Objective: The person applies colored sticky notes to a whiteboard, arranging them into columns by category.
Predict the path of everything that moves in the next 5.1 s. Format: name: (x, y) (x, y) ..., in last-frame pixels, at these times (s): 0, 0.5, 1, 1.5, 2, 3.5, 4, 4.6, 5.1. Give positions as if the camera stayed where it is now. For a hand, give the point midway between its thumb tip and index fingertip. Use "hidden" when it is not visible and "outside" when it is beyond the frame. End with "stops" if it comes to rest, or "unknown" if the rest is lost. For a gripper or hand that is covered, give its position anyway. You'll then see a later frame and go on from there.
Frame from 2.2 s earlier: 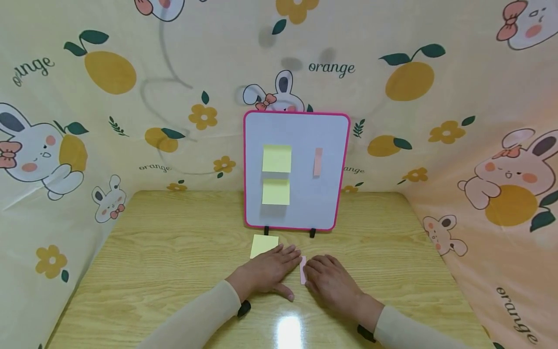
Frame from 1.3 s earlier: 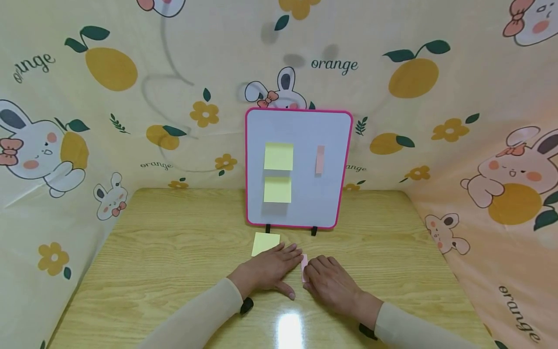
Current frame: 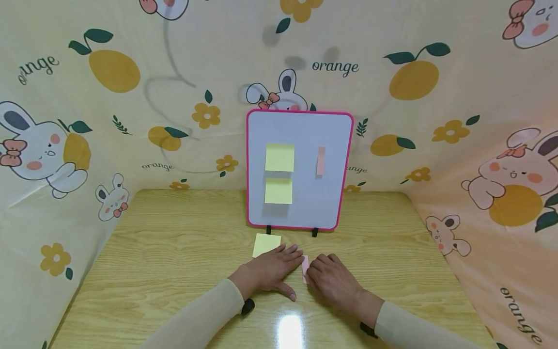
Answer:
narrow pink sticky note: (305, 268) (305, 267) (306, 266) (306, 265) (305, 264) (307, 261) (306, 255) (308, 246) (315, 215)
right hand: (314, 277) (315, 276) (315, 275) (316, 271) (315, 272) (317, 258) (317, 250) (318, 239) (327, 222)

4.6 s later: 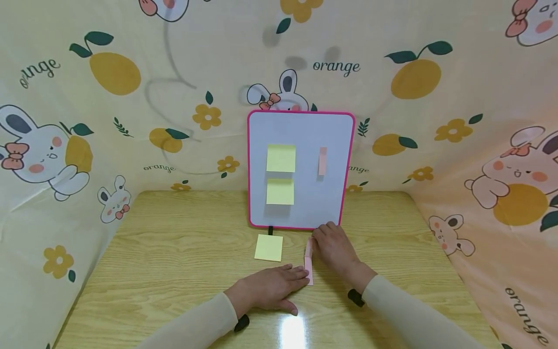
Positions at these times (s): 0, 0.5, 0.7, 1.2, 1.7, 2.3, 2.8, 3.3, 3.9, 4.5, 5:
narrow pink sticky note: (310, 246) (317, 216) (319, 203) (322, 191) stops
right hand: (320, 239) (328, 222) (330, 209) (333, 194) (332, 192) (332, 192) (331, 197) (329, 198) (326, 207) stops

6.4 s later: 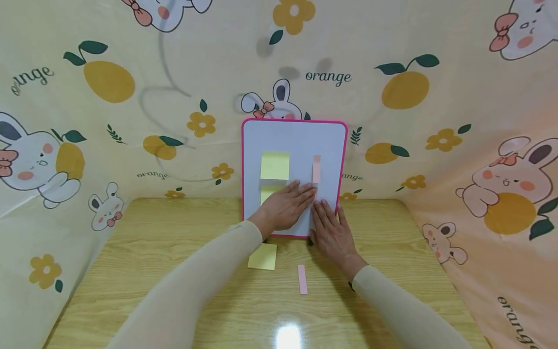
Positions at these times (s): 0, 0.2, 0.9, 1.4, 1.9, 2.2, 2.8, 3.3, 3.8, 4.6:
left hand: (314, 203) (313, 202) (314, 201) (316, 201) (311, 200) (311, 202) (306, 210) (289, 223) (286, 254) (309, 304)

